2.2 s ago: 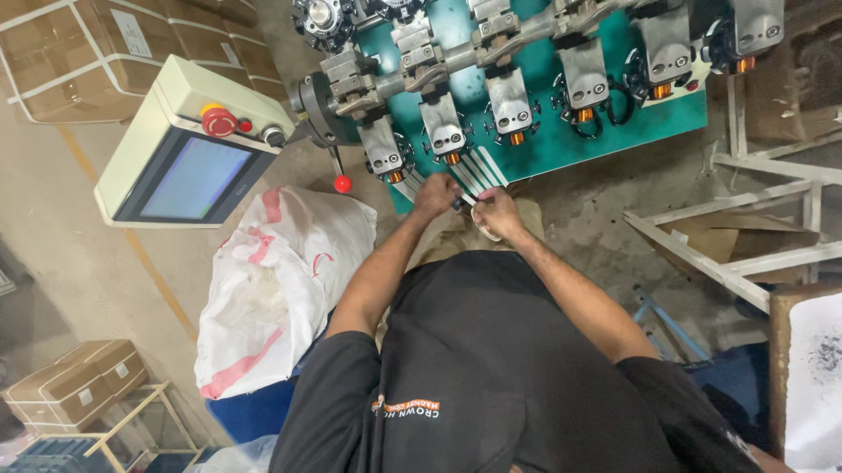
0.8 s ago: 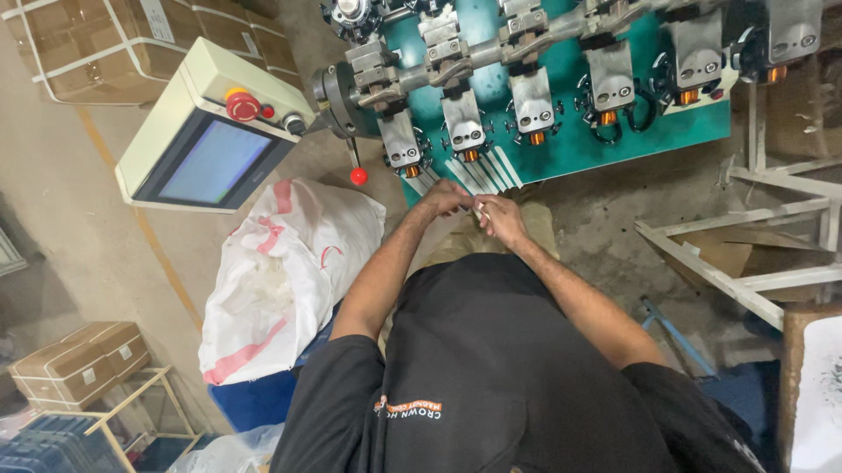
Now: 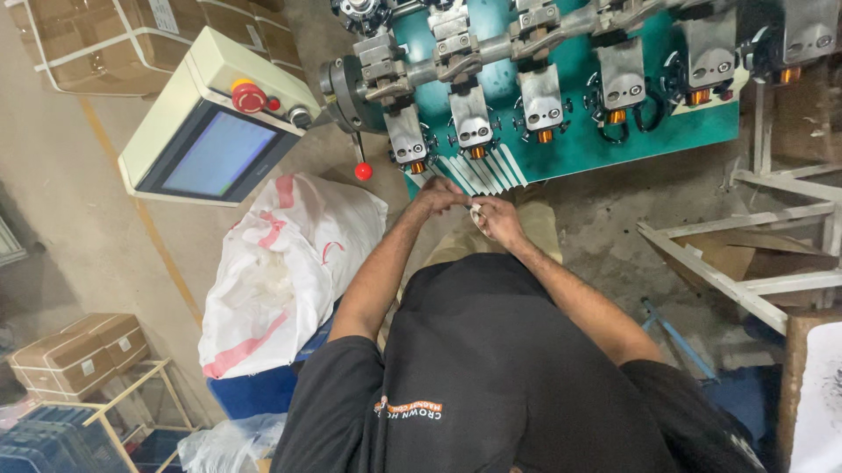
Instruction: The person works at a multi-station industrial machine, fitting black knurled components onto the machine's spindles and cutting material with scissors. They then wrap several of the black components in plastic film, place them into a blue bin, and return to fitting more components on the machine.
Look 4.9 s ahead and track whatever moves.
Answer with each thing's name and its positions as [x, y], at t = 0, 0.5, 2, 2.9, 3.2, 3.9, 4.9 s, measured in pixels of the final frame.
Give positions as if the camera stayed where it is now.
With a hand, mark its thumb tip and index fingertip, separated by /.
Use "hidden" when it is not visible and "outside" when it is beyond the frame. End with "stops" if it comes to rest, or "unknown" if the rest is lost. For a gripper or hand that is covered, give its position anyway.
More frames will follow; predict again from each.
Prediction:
roll of masking tape: [478, 215] [468, 222] [538, 136] stops
black-handled scissors: [631, 117] [631, 117] [611, 217] outside outside outside outside
left hand: [477, 194]/[461, 194] [448, 151]/[434, 143] [503, 190]/[522, 190] outside outside outside outside
right hand: [476, 199]/[465, 196] [460, 190]/[459, 192] [604, 233]/[614, 236] outside outside outside outside

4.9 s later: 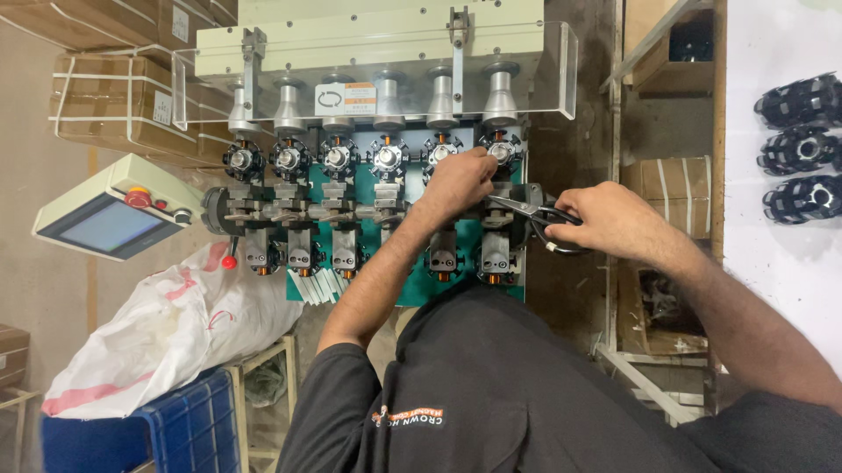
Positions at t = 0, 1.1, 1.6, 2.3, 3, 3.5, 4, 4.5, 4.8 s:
black-handled scissors: [542, 218] [500, 219] [498, 222] [427, 204] [454, 212] [383, 204] [414, 212] [355, 201] [348, 217]
left hand: [486, 182]/[484, 177] [428, 150]/[426, 150] [422, 173]/[423, 164] [392, 160]/[389, 163] [394, 184]/[397, 175] [362, 158]/[363, 157] [348, 184]/[353, 178] [320, 169]/[318, 172] [323, 150]/[326, 147]
right hand: [551, 234]/[566, 215] [505, 232]/[520, 219] [505, 234]/[514, 221] [428, 215]/[445, 201] [464, 225]/[478, 211] [386, 213]/[405, 200] [421, 224]/[436, 208] [358, 215]/[376, 195] [352, 228]/[374, 216]

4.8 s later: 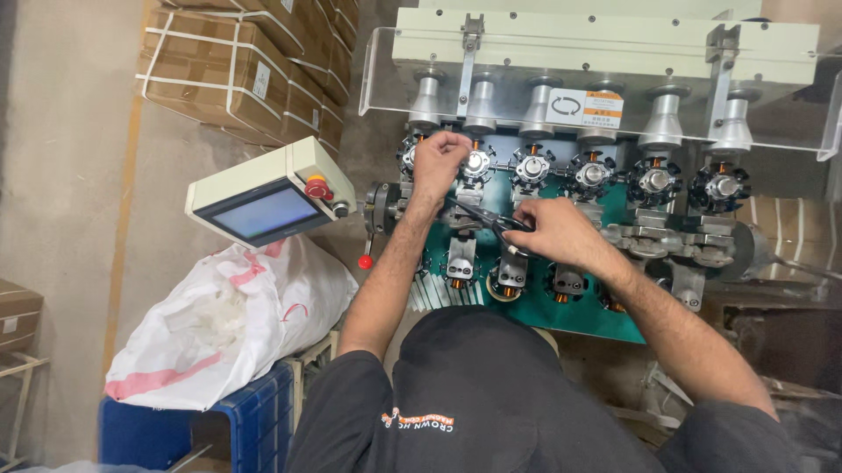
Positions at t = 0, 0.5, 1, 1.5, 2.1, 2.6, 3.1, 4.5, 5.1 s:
black-handled scissors: [500, 225] [529, 231] [543, 248] [543, 244] [474, 207] [452, 218] [492, 231] [571, 293] [571, 293]
left hand: [467, 149]/[468, 146] [450, 187]/[456, 181] [497, 196]/[512, 167] [451, 181]/[450, 157] [411, 166]/[404, 167] [416, 141]/[415, 138] [403, 175]/[412, 167] [374, 247]/[381, 241] [405, 215]/[422, 218]
right hand: [509, 238]/[526, 226] [541, 246]/[554, 233] [555, 264]/[566, 251] [557, 260]/[564, 246] [484, 224]/[496, 199] [456, 231]/[474, 221] [500, 247]/[510, 233] [522, 321]/[536, 327] [434, 240]/[419, 237]

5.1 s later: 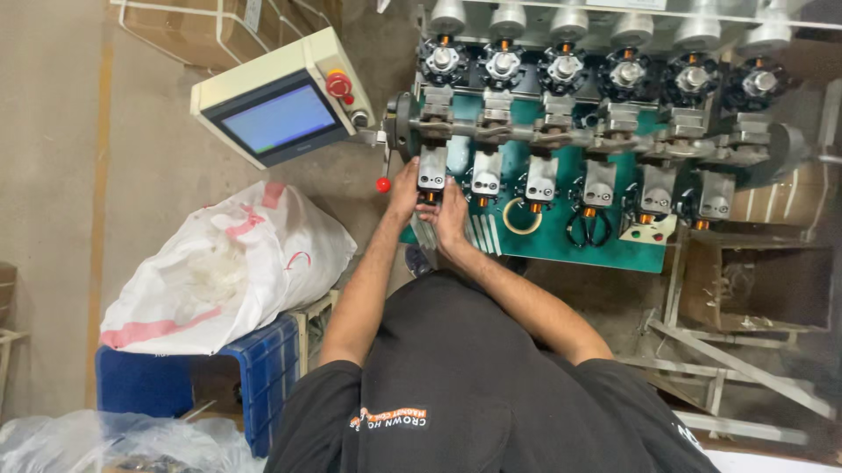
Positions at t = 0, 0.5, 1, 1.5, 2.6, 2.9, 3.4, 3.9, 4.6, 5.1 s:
black stator with copper coil: [430, 188] [457, 229] [482, 230] [479, 215] [460, 245] [482, 248] [482, 248] [479, 211] stops
black stator with copper coil: [484, 189] [484, 189] [484, 189] [484, 189] [484, 189] [484, 189] [484, 189] [484, 189] [480, 228] [476, 217]
left hand: [420, 144]/[436, 150] [466, 237]/[462, 217] [487, 222]/[485, 213] [470, 194]/[483, 195] [463, 254]/[460, 226] [477, 240]/[489, 224] [487, 261]/[497, 218] [449, 172]/[466, 172] [485, 205]/[483, 211] [483, 213]/[478, 205]
right hand: [451, 169]/[434, 169] [469, 210]/[466, 213] [498, 210]/[493, 202] [494, 218]/[492, 211] [484, 234]/[491, 242] [508, 234]/[511, 238] [506, 261]/[508, 241] [503, 196]/[487, 202] [491, 199]/[468, 221] [510, 230]/[504, 233]

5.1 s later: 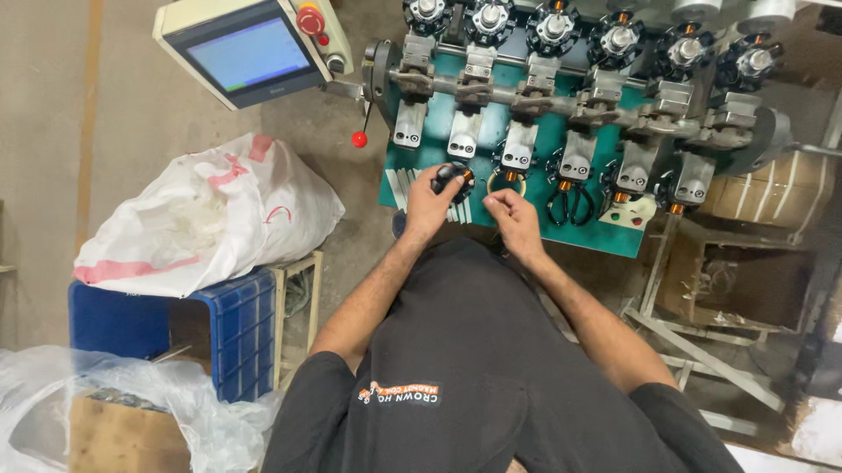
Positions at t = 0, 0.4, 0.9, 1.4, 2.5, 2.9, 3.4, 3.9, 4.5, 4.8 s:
black stator with copper coil: [453, 181] [456, 190] [465, 167] [420, 204] [462, 184] [443, 233] [461, 176] stops
black stator with copper coil: [513, 162] [513, 162] [513, 162] [513, 162] [513, 162] [513, 162] [513, 162] [515, 162] [496, 195] [478, 202]
left hand: [462, 180]/[459, 171] [463, 182]/[459, 170] [475, 163]/[472, 155] [427, 201]/[428, 201] [474, 200]/[473, 167] [453, 229]/[468, 224] [467, 177]/[466, 178] [510, 121]/[525, 123] [505, 175]/[500, 167] [473, 206]/[476, 184]
right hand: [490, 201]/[484, 203] [490, 189]/[487, 177] [476, 203]/[474, 197] [465, 214]/[462, 221] [499, 189]/[492, 173] [452, 236]/[462, 230] [474, 196]/[470, 184] [548, 142]/[507, 158] [512, 164]/[488, 185] [497, 185]/[483, 195]

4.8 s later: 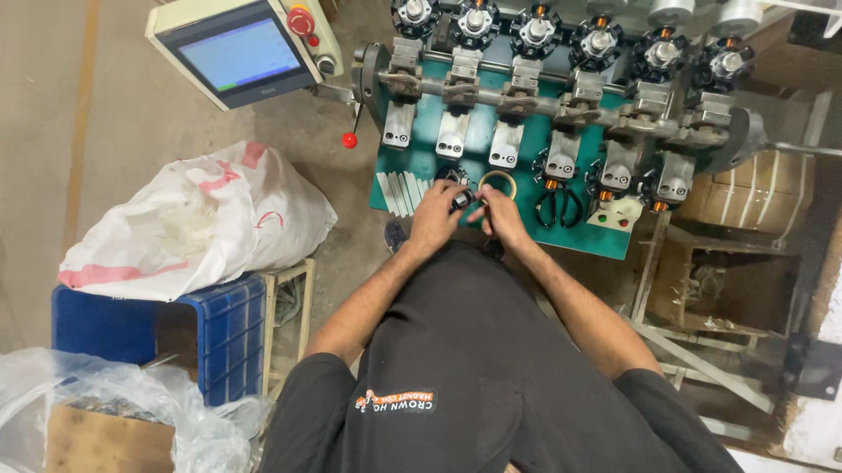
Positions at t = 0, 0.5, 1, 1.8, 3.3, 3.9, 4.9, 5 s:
black stator with copper coil: [451, 183] [451, 183] [451, 183] [451, 183] [451, 183] [472, 239] outside outside
black stator with copper coil: [451, 176] [451, 176] [451, 176] [451, 176] [451, 176] [475, 234] outside outside
black stator with copper coil: [467, 202] [444, 194] [443, 176] [400, 225] [446, 182] [477, 231] outside outside
left hand: [463, 208]/[465, 186] [455, 191]/[442, 170] [454, 173]/[453, 167] [411, 223]/[406, 218] [461, 190]/[451, 170] [478, 230]/[473, 219] [504, 114]/[526, 121] [503, 117]/[523, 122]
right hand: [486, 187]/[473, 198] [470, 186]/[468, 179] [451, 199]/[449, 192] [454, 211]/[451, 214] [457, 194]/[465, 192] [483, 212]/[476, 220] [713, 439]/[712, 429] [670, 341]/[659, 339]

